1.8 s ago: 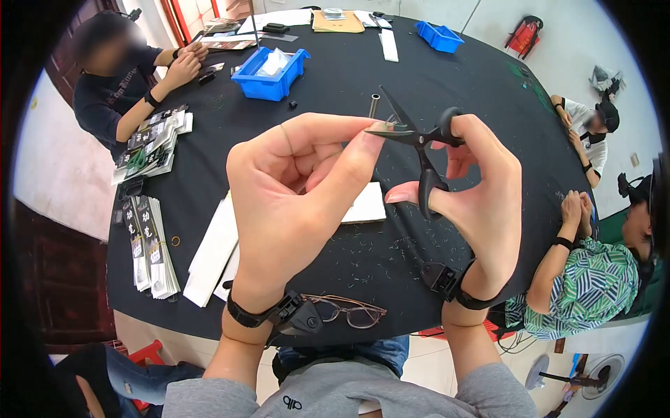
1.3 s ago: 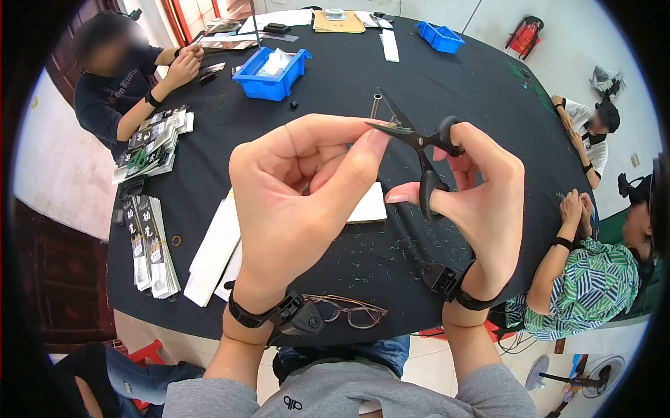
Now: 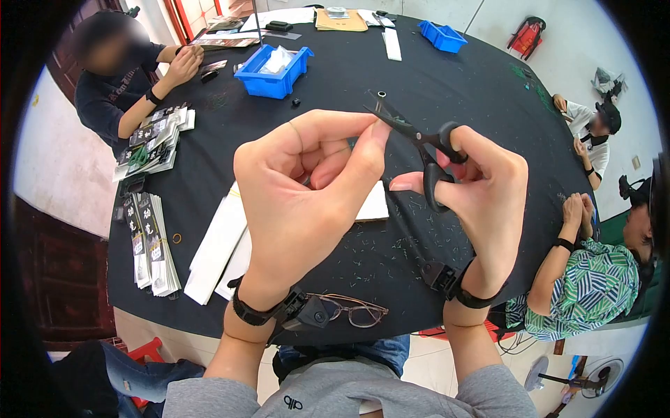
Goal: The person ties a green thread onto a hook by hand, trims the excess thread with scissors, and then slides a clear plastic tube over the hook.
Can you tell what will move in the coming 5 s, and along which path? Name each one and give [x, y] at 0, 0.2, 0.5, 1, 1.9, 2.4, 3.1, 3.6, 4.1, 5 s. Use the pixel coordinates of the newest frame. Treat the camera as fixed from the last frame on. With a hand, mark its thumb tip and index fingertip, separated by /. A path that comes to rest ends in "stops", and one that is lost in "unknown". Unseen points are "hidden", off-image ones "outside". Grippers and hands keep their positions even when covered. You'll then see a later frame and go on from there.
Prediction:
black scissors: [419, 136] [423, 135] [431, 129] [421, 134] [446, 128] [435, 130] [435, 148] [445, 144] [511, 128] [467, 156]
fishing hooks with green thread: [388, 119] [392, 120] [393, 119] [392, 121] [381, 113] [378, 104] [410, 151] [380, 114] [396, 127] [405, 135]
left hand: [379, 134]/[376, 126] [381, 135]/[383, 125] [376, 133]/[377, 118] [377, 137]/[382, 122] [371, 129]/[373, 117] [357, 121]/[362, 107] [378, 150]/[386, 158] [354, 119]/[369, 114] [368, 125]/[382, 130] [376, 135]/[387, 134]
right hand: [399, 180]/[463, 168] [396, 182]/[456, 156] [391, 188]/[457, 130] [389, 191]/[446, 147] [392, 183]/[455, 137] [396, 185]/[453, 123] [423, 185]/[465, 128] [437, 177]/[477, 129] [470, 154]/[514, 121] [425, 198]/[476, 139]

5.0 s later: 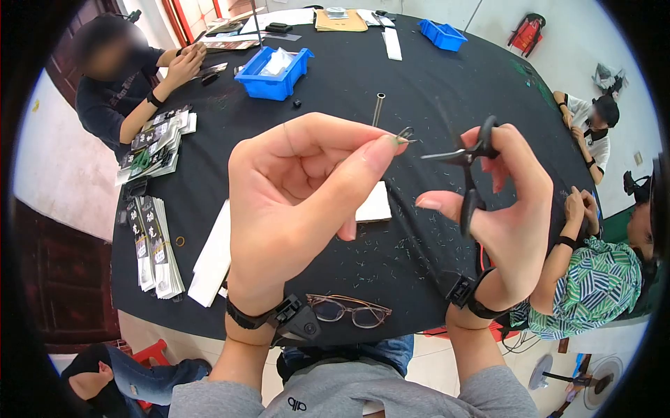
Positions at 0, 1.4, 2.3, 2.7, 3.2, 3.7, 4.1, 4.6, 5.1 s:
black scissors: [467, 157] [435, 161] [429, 151] [427, 146] [491, 130] [395, 183] [482, 141] [413, 144] [415, 146]
fishing hooks with green thread: [403, 138] [401, 146] [397, 130] [393, 127] [395, 129] [380, 127] stops
left hand: [373, 140]/[385, 138] [380, 161]/[384, 147] [369, 144]/[376, 127] [371, 143]/[374, 135] [365, 131]/[377, 131] [348, 132]/[366, 139] [356, 126]/[373, 132] [361, 139]/[370, 132] [365, 141]/[370, 128]
right hand: [425, 200]/[476, 140] [412, 189]/[484, 188] [391, 190]/[460, 160] [396, 176]/[464, 173] [462, 153]/[487, 158] [420, 215]/[446, 203] [413, 189]/[477, 137] [376, 201]/[444, 154] [388, 189]/[453, 171]

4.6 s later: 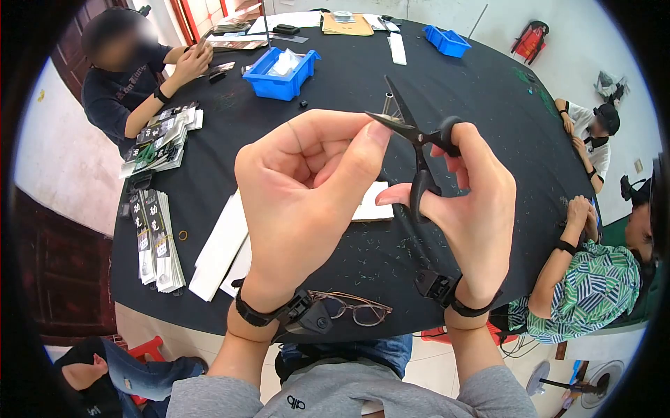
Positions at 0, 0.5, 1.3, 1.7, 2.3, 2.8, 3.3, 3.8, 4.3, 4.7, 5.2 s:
black scissors: [420, 137] [421, 139] [473, 132] [380, 204] [337, 249] stops
fishing hooks with green thread: [390, 120] [389, 118] [396, 114] [382, 104] [386, 109] [438, 173] [427, 178] [427, 170] [432, 170] [453, 143] [390, 96]
left hand: [373, 131]/[380, 126] [376, 133]/[380, 122] [371, 116]/[382, 117] [356, 107]/[371, 120] [354, 108]/[369, 121] [414, 156]/[418, 162] [406, 171]/[413, 178] [410, 170]/[415, 167] [415, 164]/[418, 166] [316, 94]/[358, 107] [251, 129]/[264, 133]
right hand: [383, 194]/[446, 151] [394, 183]/[455, 167] [433, 157]/[479, 159] [399, 241]/[421, 219] [356, 232]/[357, 224] [448, 199]/[437, 147] [436, 186]/[433, 169] [438, 177]/[436, 164] [439, 181]/[440, 165] [459, 149]/[464, 136] [419, 94]/[418, 89]

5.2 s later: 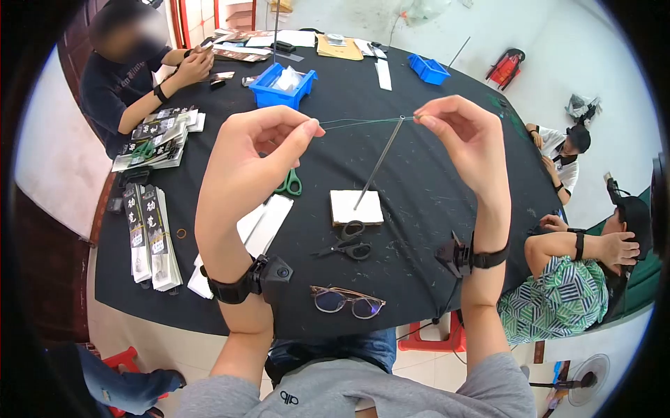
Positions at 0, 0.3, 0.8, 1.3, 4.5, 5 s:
left hand: [312, 128]/[315, 133] [306, 134]/[303, 139] [308, 144]/[307, 146] [348, 181]/[345, 181] [383, 180]/[394, 136] [217, 159]/[258, 116]
right hand: [425, 118]/[425, 115] [408, 116]/[408, 115] [406, 119]/[406, 118] [405, 118]/[403, 117] [590, 213]/[573, 176] [591, 102]/[570, 97]

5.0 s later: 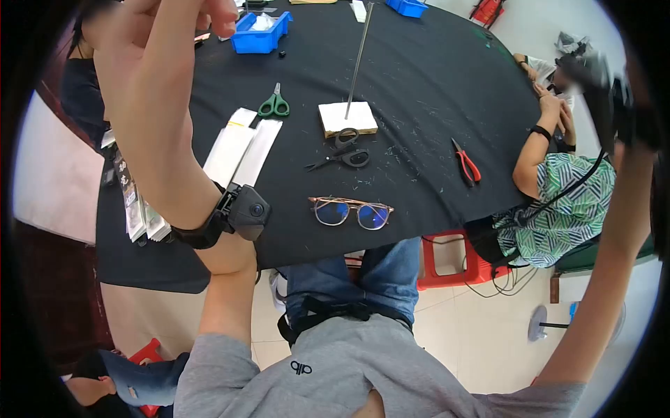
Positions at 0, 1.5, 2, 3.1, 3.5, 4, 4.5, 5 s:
clear plastic sleeve: hidden [249, 165] [250, 162] [451, 15] [432, 14] outside [428, 3] [406, 20]
left hand: outside outside outside outside [367, 24]/[365, 10] [374, 20]/[368, 10] [374, 22]/[366, 10] [363, 42]/[357, 40]

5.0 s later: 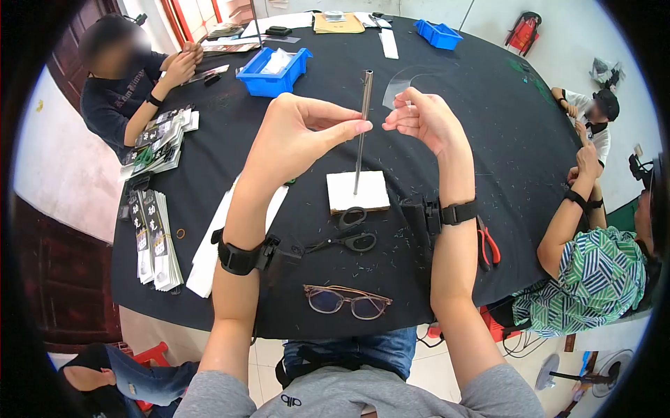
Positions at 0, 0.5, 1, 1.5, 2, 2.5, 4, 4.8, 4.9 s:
clear plastic sleeve: [427, 76] [420, 57] [422, 30] [401, 26] [397, 27] [403, 27] [396, 26] [407, 28] [410, 29]
left hand: [360, 126]/[356, 118] [356, 159]/[353, 150] [352, 169]/[350, 163] [349, 174]/[348, 152] [365, 102]/[359, 78] [362, 95]/[361, 81] [363, 91]/[362, 75] [387, 92]/[369, 73] [384, 89]/[367, 74]
right hand: [404, 91]/[395, 103] [414, 64]/[405, 58] [405, 53]/[395, 47] [390, 53]/[377, 46] [386, 58]/[378, 48] [393, 59]/[384, 49] [391, 57]/[380, 49] [404, 56]/[394, 48] [405, 56]/[394, 48]

